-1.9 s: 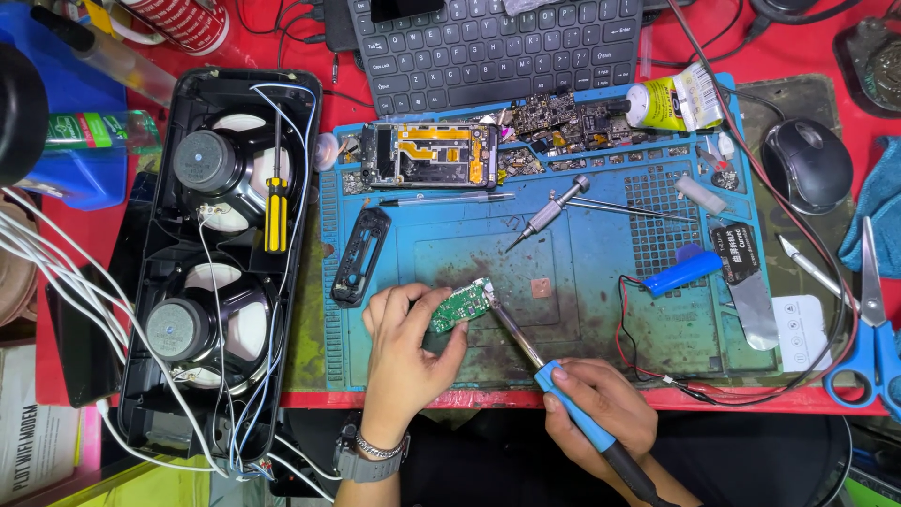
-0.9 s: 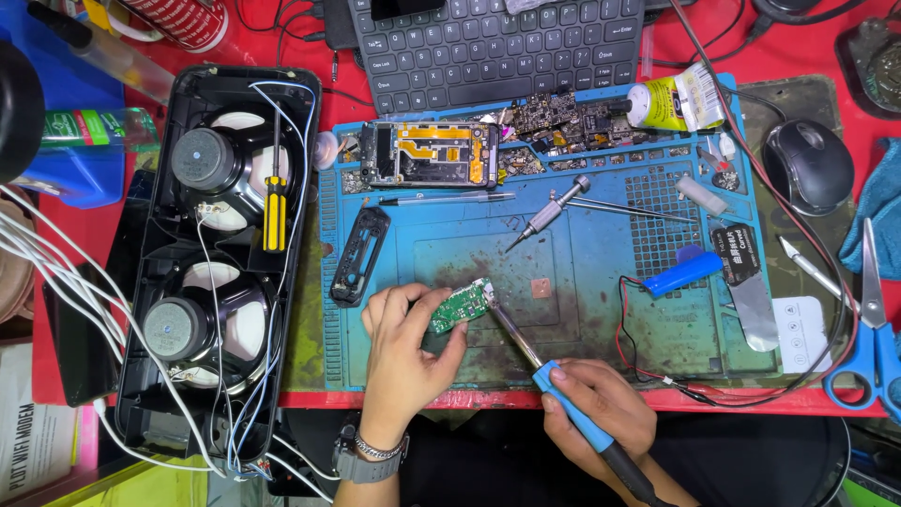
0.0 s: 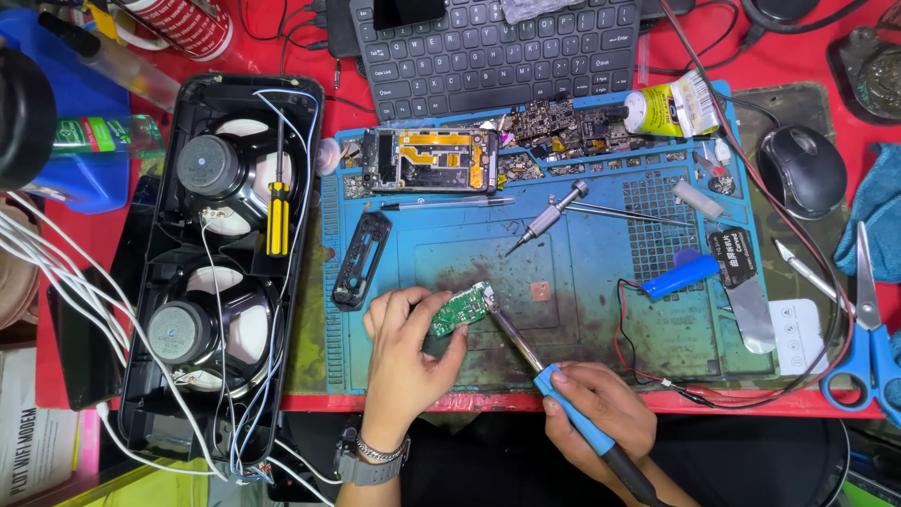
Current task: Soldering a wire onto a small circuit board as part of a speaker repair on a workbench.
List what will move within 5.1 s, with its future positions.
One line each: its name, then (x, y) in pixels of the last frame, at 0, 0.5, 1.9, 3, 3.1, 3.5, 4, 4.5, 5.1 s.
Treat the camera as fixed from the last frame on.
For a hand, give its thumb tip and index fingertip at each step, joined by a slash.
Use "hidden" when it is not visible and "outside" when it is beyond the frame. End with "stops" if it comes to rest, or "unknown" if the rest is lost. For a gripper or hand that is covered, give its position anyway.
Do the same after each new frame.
small green circuit board: (462, 308) (461, 309) (462, 308) (462, 306) (461, 307) (461, 307) (463, 325) (455, 326) (453, 327)
blue-handled soldering iron: (563, 399) (561, 397) (562, 398) (575, 395) (575, 396) (575, 395) (613, 387) (623, 379) (617, 376)
left hand: (462, 329)/(452, 299) (462, 329)/(452, 299) (462, 329)/(452, 299) (462, 325)/(452, 297) (463, 325)/(451, 297) (461, 324)/(451, 296) (460, 338)/(458, 307) (452, 344)/(452, 309) (449, 346)/(450, 313)
right hand: (550, 396)/(555, 375) (548, 397)/(553, 374) (547, 394)/(553, 373) (562, 394)/(573, 370) (563, 394)/(574, 370) (563, 395)/(573, 369) (601, 392)/(613, 357) (617, 388)/(611, 357) (612, 379)/(609, 354)

